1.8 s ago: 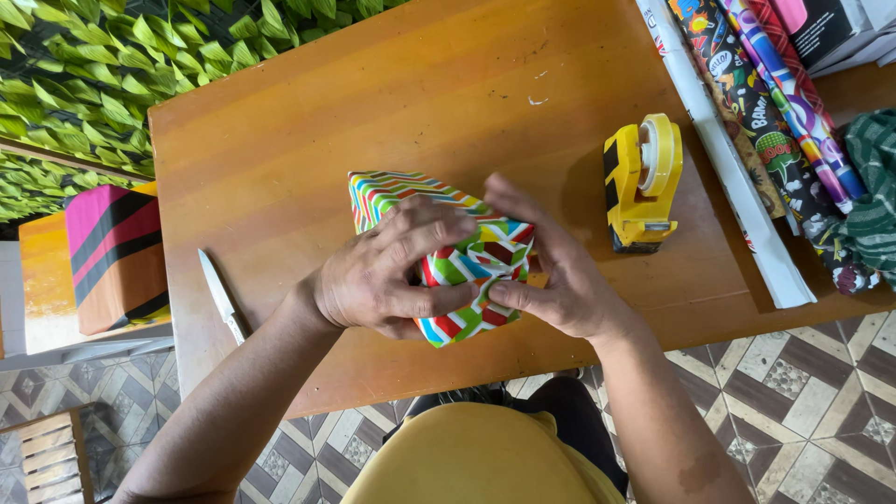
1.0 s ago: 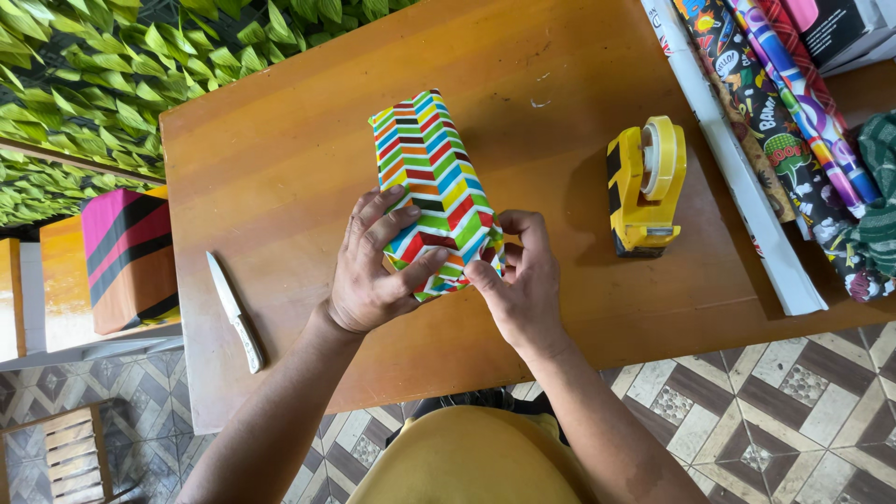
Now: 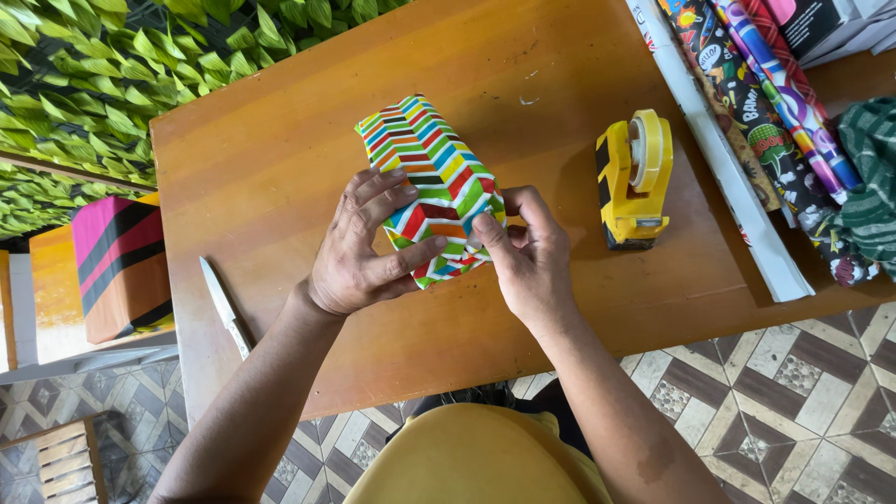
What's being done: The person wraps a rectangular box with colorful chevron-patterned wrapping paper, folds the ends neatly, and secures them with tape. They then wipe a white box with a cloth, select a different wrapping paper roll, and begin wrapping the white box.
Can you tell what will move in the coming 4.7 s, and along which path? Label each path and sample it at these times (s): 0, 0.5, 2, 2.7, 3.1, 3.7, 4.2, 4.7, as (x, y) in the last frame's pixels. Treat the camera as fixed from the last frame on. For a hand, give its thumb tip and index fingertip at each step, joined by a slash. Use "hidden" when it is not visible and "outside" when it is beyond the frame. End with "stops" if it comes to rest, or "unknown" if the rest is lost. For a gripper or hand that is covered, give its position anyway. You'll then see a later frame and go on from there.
chevron-wrapped box: (430, 188) (431, 182) (432, 169) (434, 175) (438, 171) (435, 182) stops
piece of clear tape: hidden hidden hidden (641, 236) (601, 244) (491, 245) (493, 252) (494, 258)
left hand: (441, 273)/(441, 243) (438, 259)/(443, 226) (452, 234)/(451, 201) (458, 236)/(456, 205) (468, 237)/(466, 205) (470, 259)/(477, 229) (471, 259)/(483, 247) (468, 261)/(483, 259)
right hand: (478, 215)/(484, 207) (680, 214)/(682, 235) (647, 239)/(648, 254) (636, 238)/(638, 249) (586, 268)/(592, 269) (486, 265)/(489, 260) (494, 257)/(501, 267) (496, 263)/(507, 282)

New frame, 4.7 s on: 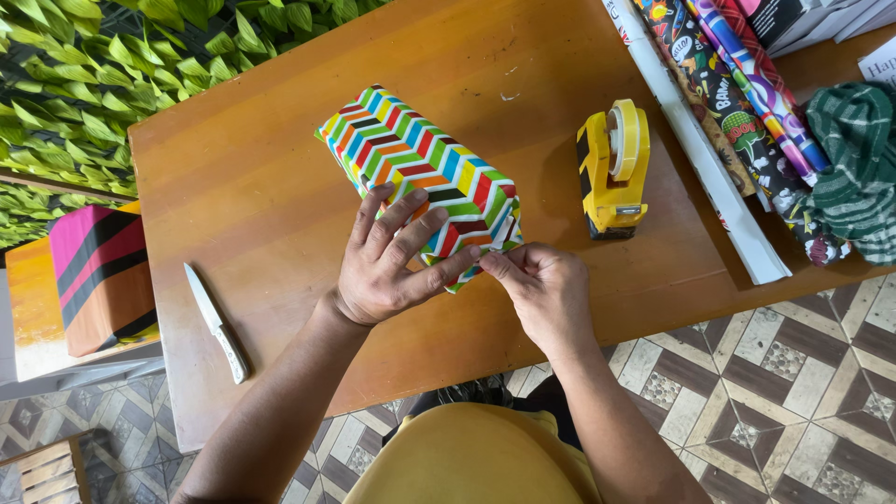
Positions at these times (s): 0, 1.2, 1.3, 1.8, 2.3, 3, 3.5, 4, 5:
chevron-wrapped box: (421, 183) (372, 203) (367, 204) (338, 203) (323, 218) (327, 215) (321, 205) (315, 209) (340, 220)
left hand: (459, 254)/(474, 251) (381, 245)/(345, 172) (375, 245)/(338, 172) (316, 230)/(326, 196) (320, 242)/(294, 196) (326, 232)/(312, 210) (338, 235)/(317, 220) (336, 257)/(321, 232) (341, 268)/(327, 227)
right hand: (487, 255)/(499, 274) (391, 223)/(360, 192) (379, 218)/(347, 194) (346, 223)/(332, 202) (319, 242)/(295, 221) (329, 232)/(322, 201) (326, 237)/(324, 210) (344, 244)/(332, 221) (366, 265)/(337, 177)

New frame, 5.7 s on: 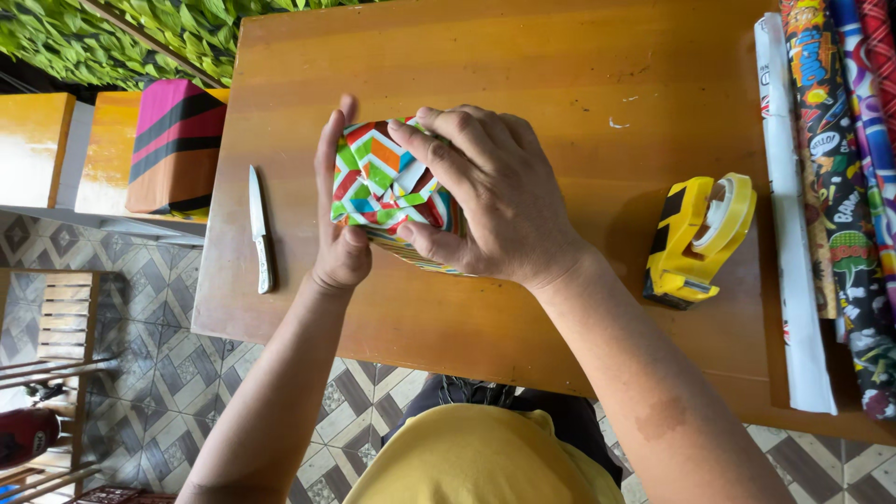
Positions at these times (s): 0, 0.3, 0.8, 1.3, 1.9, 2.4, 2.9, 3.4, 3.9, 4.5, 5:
chevron-wrapped box: (396, 192) (404, 188) (438, 187) (455, 192) (460, 196) (433, 202) (433, 202) (433, 202) (442, 205) (426, 197) (435, 207)
left hand: (354, 239)/(335, 123) (353, 214)/(398, 176) (412, 207)/(441, 186) (420, 207)/(409, 146) (310, 176)/(340, 149) (331, 170)/(351, 145) (419, 193)/(405, 142) (406, 191)/(384, 130) (328, 166)/(343, 145) (347, 178)/(346, 147) (428, 199)/(405, 142)
right hand: (395, 227)/(402, 127) (445, 239)/(462, 123) (510, 212)/(498, 164) (551, 219)/(580, 188) (565, 173)/(546, 141) (533, 157)/(521, 132) (431, 198)/(440, 149) (444, 175)/(452, 122) (542, 130)/(557, 103) (489, 204)/(478, 191) (427, 207)/(433, 154)

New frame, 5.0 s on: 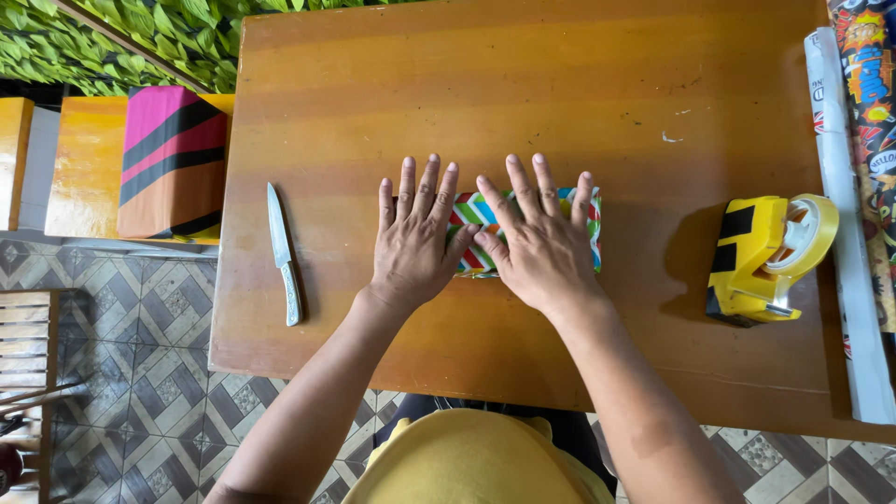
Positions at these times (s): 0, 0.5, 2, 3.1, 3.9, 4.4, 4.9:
chevron-wrapped box: (483, 234) (483, 238) outside (76, 156) stops
yellow tape dispenser: (767, 260) (767, 260) (767, 260) (767, 260) (767, 260) (754, 248) (507, 151)
left hand: (475, 226)/(446, 165) (372, 209)/(378, 182) outside (73, 209)/(39, 200) (373, 244)/(373, 212) (429, 271)/(432, 235) (305, 224)/(299, 191)
right hand: (475, 234)/(480, 178) (563, 213)/(595, 183) (223, 222)/(235, 185) (227, 215)/(251, 185) (480, 286)/(494, 254) (686, 296)/(790, 298) (484, 195)/(516, 185)

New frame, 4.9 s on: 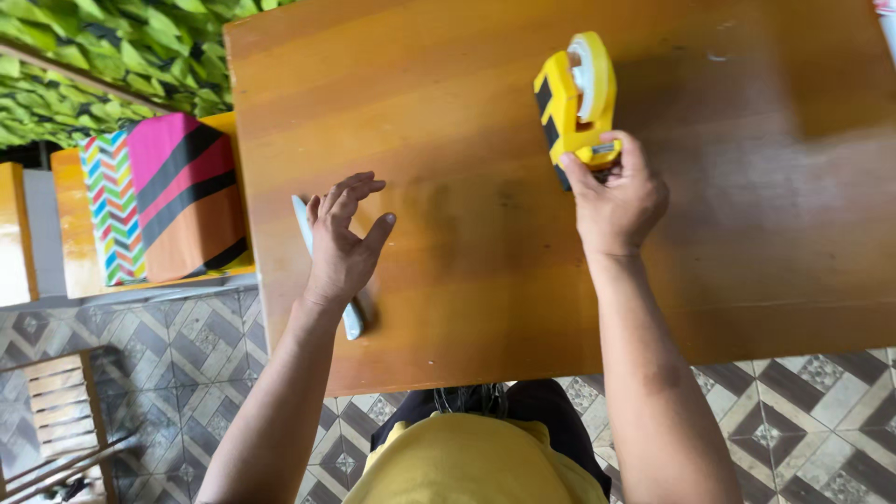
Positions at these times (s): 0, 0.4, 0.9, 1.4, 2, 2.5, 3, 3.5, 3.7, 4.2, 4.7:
yellow tape dispenser: (575, 109) (312, 103) (318, 122) stops
white box: hidden hidden hidden hidden outside outside outside (706, 199) (694, 192) (767, 169) (768, 167)
left hand: (389, 222)/(378, 190) (308, 249)/(294, 215) (312, 221)/(304, 202) (580, 241)/(598, 180) outside outside outside/(875, 48) (607, 246)/(547, 158) (606, 256)/(554, 160) (661, 240)/(615, 137) (671, 244)/(614, 139)
right hand: (565, 157)/(599, 139) (303, 158)/(329, 126) (326, 178)/(340, 122) (593, 210)/(659, 152) outside outside outside (718, 241)/(728, 150) (862, 164)/outside outside outside

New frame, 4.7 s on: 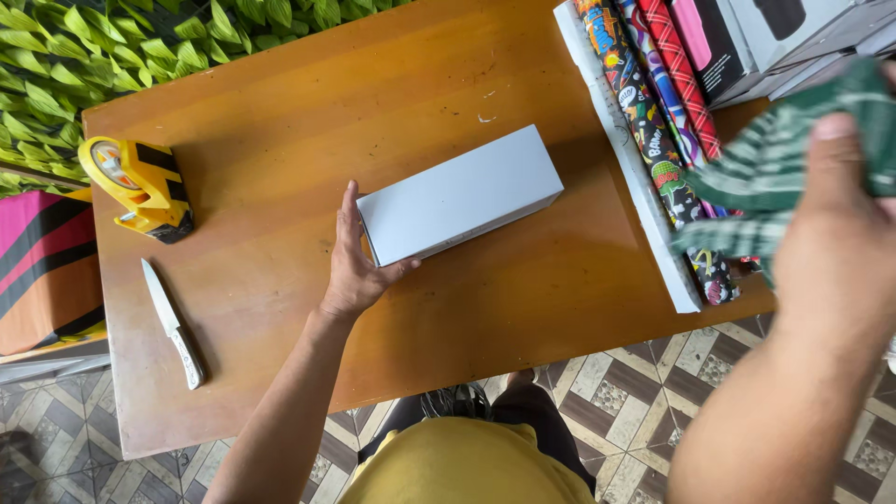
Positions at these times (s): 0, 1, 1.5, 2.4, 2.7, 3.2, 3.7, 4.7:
white box: (459, 196) (435, 209) (424, 215) (395, 240) (333, 272) (409, 261) (411, 260) (348, 153)
green plaid cloth: (784, 161) (459, 192) (531, 175) (498, 207) (436, 200) (515, 190) (501, 173) (430, 276)
left hand: (423, 263)/(352, 182) (393, 245)/(381, 201) (414, 266)/(377, 204) (358, 281)/(332, 216) (371, 300)/(294, 223) (387, 324)/(314, 250) (385, 324)/(338, 254) (365, 250)/(307, 227)
right hand: (813, 160)/(879, 129) (363, 257)/(351, 222) (485, 169)/(486, 138) (473, 190)/(475, 161) (348, 273)/(346, 244) (462, 165)/(469, 155) (437, 197)/(444, 182) (402, 262)/(378, 241)

